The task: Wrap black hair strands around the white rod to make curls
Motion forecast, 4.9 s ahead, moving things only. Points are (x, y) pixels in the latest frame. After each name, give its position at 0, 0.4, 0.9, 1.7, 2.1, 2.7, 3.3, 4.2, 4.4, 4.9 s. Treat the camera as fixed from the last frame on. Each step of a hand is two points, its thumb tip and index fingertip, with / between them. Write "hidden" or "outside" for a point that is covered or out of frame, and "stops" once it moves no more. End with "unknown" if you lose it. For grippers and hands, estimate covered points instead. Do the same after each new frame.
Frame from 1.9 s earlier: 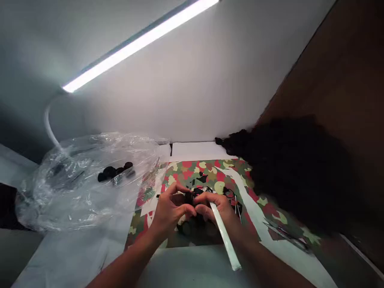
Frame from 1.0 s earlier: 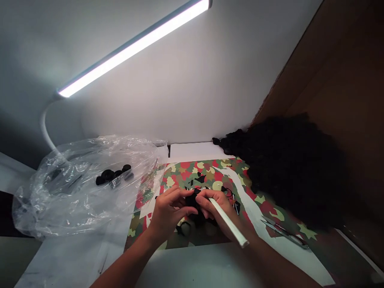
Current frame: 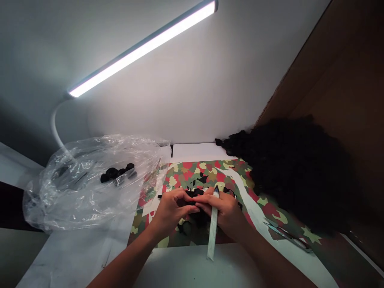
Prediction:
white rod tool: (213, 224) (206, 223) (228, 194) (223, 216) (203, 219) (236, 205) (226, 211) (242, 203) (236, 220) (233, 223)
small black coiled piece: (193, 200) (191, 204) (190, 205) (115, 168) (112, 173) stops
small black coiled piece: hidden hidden hidden hidden (192, 199) (193, 191) (192, 193) (195, 193) (193, 196) (192, 196)
left hand: (200, 208)/(193, 209) (196, 218)/(195, 216) (199, 214)/(194, 204) (126, 162)/(125, 164) (193, 213)/(196, 199) (198, 195)/(190, 188) (198, 199)/(188, 189) (191, 192)/(196, 185) (191, 192)/(196, 184) (190, 190)/(196, 187)
right hand: (200, 202)/(191, 200) (206, 200)/(202, 204) (222, 176)/(224, 181) (207, 193)/(216, 206) (194, 204)/(194, 204) (208, 187)/(204, 185) (204, 191)/(203, 198) (211, 192)/(215, 198) (205, 205)/(205, 211) (203, 208)/(199, 210)

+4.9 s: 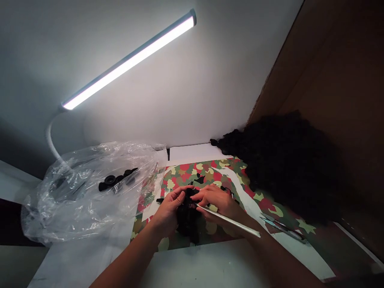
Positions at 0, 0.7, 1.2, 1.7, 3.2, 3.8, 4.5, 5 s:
white rod tool: (229, 220) (228, 181) (215, 176) (243, 186) (210, 206) (224, 198) (209, 210) (206, 225)
small black coiled piece: (188, 198) (189, 204) (171, 188) (186, 194) (195, 198) (194, 206) (192, 197) (187, 197)
left hand: (186, 191)/(193, 188) (196, 204)/(193, 198) (175, 190)/(168, 190) (189, 197)/(181, 201) (194, 204)/(194, 197) (200, 211)/(202, 204) (197, 206)/(192, 201) (182, 191)/(181, 199)
right hand: (199, 208)/(196, 210) (205, 183)/(202, 192) (207, 184)/(206, 188) (214, 178)/(215, 185) (204, 185)/(204, 193) (210, 177)/(208, 185) (196, 196)/(194, 195) (197, 205)/(199, 215)

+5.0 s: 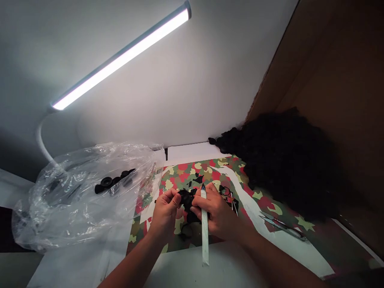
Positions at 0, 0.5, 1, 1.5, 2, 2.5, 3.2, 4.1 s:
white rod tool: (205, 226) (206, 224) (205, 208) (205, 215) (221, 196) (210, 216) (207, 216) (206, 219)
left hand: (180, 192)/(179, 200) (188, 199)/(189, 202) (182, 194)/(181, 196) (191, 200)/(194, 201) (191, 205)/(192, 209) (185, 195)/(186, 198) (193, 204)/(186, 197) (191, 205)/(179, 205)
right hand: (195, 206)/(198, 216) (193, 203)/(196, 211) (197, 194)/(196, 193) (196, 195)/(193, 195) (214, 177)/(214, 183) (196, 204)/(189, 195) (192, 202)/(188, 192) (197, 199)/(190, 203)

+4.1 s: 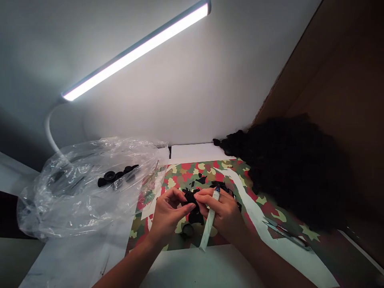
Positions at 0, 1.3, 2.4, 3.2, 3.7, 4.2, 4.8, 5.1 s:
white rod tool: (210, 220) (214, 225) (226, 224) (223, 230) (234, 213) (231, 228) (237, 214) (229, 228)
left hand: (195, 205)/(183, 204) (200, 211)/(187, 204) (195, 206)/(188, 201) (192, 207)/(185, 200) (197, 209)/(190, 195) (191, 199)/(188, 197) stops
right hand: (202, 200)/(194, 203) (198, 201)/(192, 199) (199, 208)/(197, 212) (198, 208)/(195, 213) (209, 191)/(207, 198) (199, 205)/(197, 207) (204, 201)/(204, 206) (199, 210)/(194, 211)

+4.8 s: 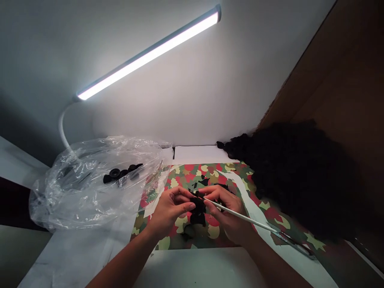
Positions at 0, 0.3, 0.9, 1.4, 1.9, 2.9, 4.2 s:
white rod tool: (240, 216) (231, 230) (225, 234) (227, 230) (217, 224) (234, 201) (244, 204)
small black coiled piece: (196, 198) (195, 199) (195, 199) (195, 200) (196, 201) (122, 164) (124, 167)
left hand: (195, 204)/(192, 198) (196, 204)/(192, 199) (195, 205)/(192, 200) (197, 205)/(193, 196) (197, 205)/(192, 199) (123, 161)/(121, 155) (194, 196)/(188, 191)
right hand: (206, 201)/(206, 207) (202, 210)/(197, 211) (199, 209)/(196, 212) (205, 200)/(200, 206) (199, 204)/(194, 196) (222, 178)/(221, 190) (219, 185)/(204, 188)

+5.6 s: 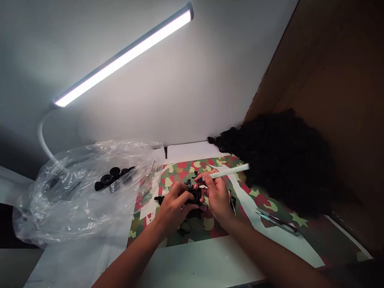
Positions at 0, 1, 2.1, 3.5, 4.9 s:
white rod tool: (226, 172) (209, 149) (195, 179) (223, 199) (220, 191)
ragged black piece: (195, 194) (186, 187) (191, 196) (188, 196) (188, 193)
left hand: (195, 202)/(195, 201) (182, 184)/(182, 187) (192, 196)/(184, 202) (186, 193)/(181, 199) (187, 194)/(179, 198)
right hand: (205, 173)/(201, 180) (205, 161)/(207, 168) (194, 187)/(194, 194) (194, 194)/(197, 203) (205, 182)/(198, 186)

